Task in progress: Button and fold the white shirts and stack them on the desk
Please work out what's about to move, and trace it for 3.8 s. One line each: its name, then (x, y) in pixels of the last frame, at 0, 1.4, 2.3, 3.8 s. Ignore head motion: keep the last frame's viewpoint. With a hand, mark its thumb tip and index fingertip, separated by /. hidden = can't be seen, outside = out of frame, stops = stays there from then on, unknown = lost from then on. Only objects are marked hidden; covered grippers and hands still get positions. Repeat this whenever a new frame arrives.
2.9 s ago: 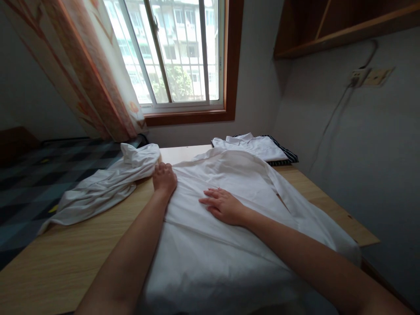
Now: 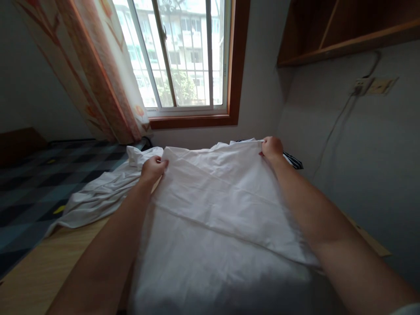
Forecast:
white long-sleeved shirt: (220, 217) (226, 229) (225, 230) (219, 227)
left hand: (166, 159)/(164, 160) (217, 210)/(224, 200) (218, 210)/(224, 200) (173, 184)/(171, 183)
right hand: (264, 143)/(260, 144) (271, 192)/(273, 190) (240, 151)/(238, 152) (253, 181)/(259, 165)

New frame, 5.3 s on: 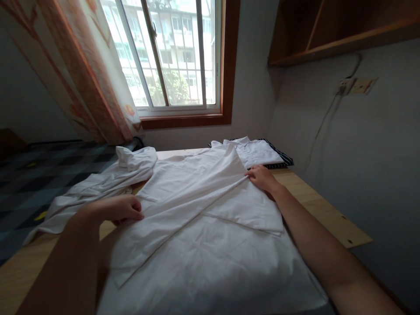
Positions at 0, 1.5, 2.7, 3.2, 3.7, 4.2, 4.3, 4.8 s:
white long-sleeved shirt: (210, 226) (216, 222) (226, 214) (215, 215) (216, 218) (218, 223) (218, 223) (214, 222)
left hand: (143, 220)/(135, 219) (206, 165)/(204, 166) (230, 148)/(230, 149) (239, 154)/(240, 150) (238, 174)/(240, 162) (215, 200)/(215, 204) (213, 203)/(212, 206) (223, 181)/(225, 177)
right hand: (250, 176)/(245, 175) (249, 172)/(250, 174) (247, 169)/(247, 175) stops

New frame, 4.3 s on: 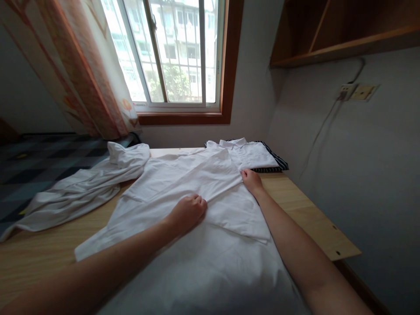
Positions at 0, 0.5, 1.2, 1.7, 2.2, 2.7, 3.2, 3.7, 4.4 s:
white long-sleeved shirt: (207, 227) (203, 226) (201, 224) (198, 226) (195, 226) stops
left hand: (202, 207)/(201, 210) (214, 185)/(217, 181) (220, 191)/(214, 177) (212, 195)/(208, 182) (176, 215)/(178, 199) (154, 236)/(156, 211) (191, 207)/(191, 192) (190, 210)/(189, 193) (190, 211)/(190, 193)
right hand: (242, 172)/(242, 177) (242, 173)/(242, 177) (234, 167)/(232, 165) (212, 171)/(213, 164) (212, 170)/(216, 163) (211, 171)/(216, 163) (211, 171)/(215, 163) (213, 162)/(220, 160) (218, 158)/(222, 155)

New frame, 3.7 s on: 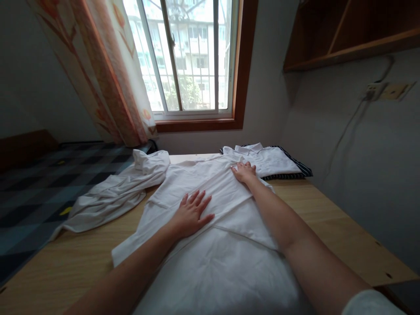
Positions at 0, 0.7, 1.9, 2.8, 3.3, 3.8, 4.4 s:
white long-sleeved shirt: (218, 230) (216, 229) (216, 230) (221, 213) stops
left hand: (214, 215)/(211, 197) (214, 216)/(211, 198) (166, 194)/(162, 192) (174, 169)/(170, 163) (209, 187)/(208, 179) (212, 197)/(210, 187) (217, 197)/(216, 187)
right hand: (231, 167)/(237, 164) (235, 162)/(239, 159) (257, 171)/(258, 171) (254, 157)/(256, 154) (247, 154)/(251, 157) (240, 151)/(241, 150) (253, 157)/(251, 154)

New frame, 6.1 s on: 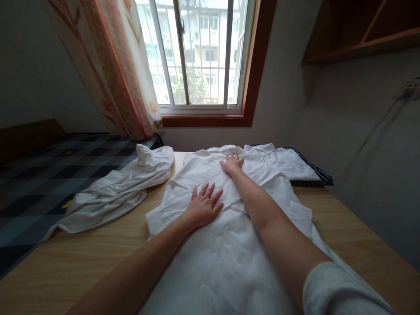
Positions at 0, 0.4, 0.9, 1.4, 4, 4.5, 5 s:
right hand: (221, 161)/(228, 155) (238, 156)/(234, 151) (266, 199)/(262, 185) (288, 192)/(292, 197) (280, 204)/(279, 204) (280, 205)/(279, 206) (284, 221)/(281, 216)

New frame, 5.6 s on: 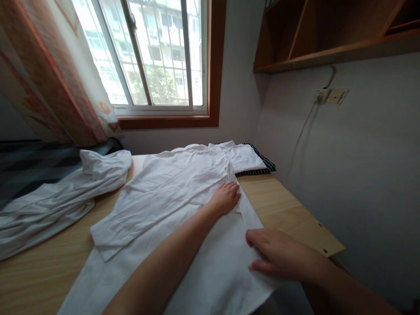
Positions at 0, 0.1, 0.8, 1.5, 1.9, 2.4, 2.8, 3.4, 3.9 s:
left hand: (240, 194)/(241, 187) (241, 197)/(239, 187) (245, 199)/(236, 186) (222, 184)/(225, 183) (220, 183)/(221, 171) (219, 182)/(223, 171) (219, 183)/(224, 173) (221, 185)/(225, 178) (222, 187)/(227, 174)
right hand: (254, 266)/(250, 251) (260, 262)/(249, 244) (263, 252)/(249, 248) (234, 179)/(226, 176) (233, 179)/(226, 177) (228, 180)/(224, 171) (228, 179)/(224, 169) (228, 178)/(228, 169) (234, 174)/(230, 169)

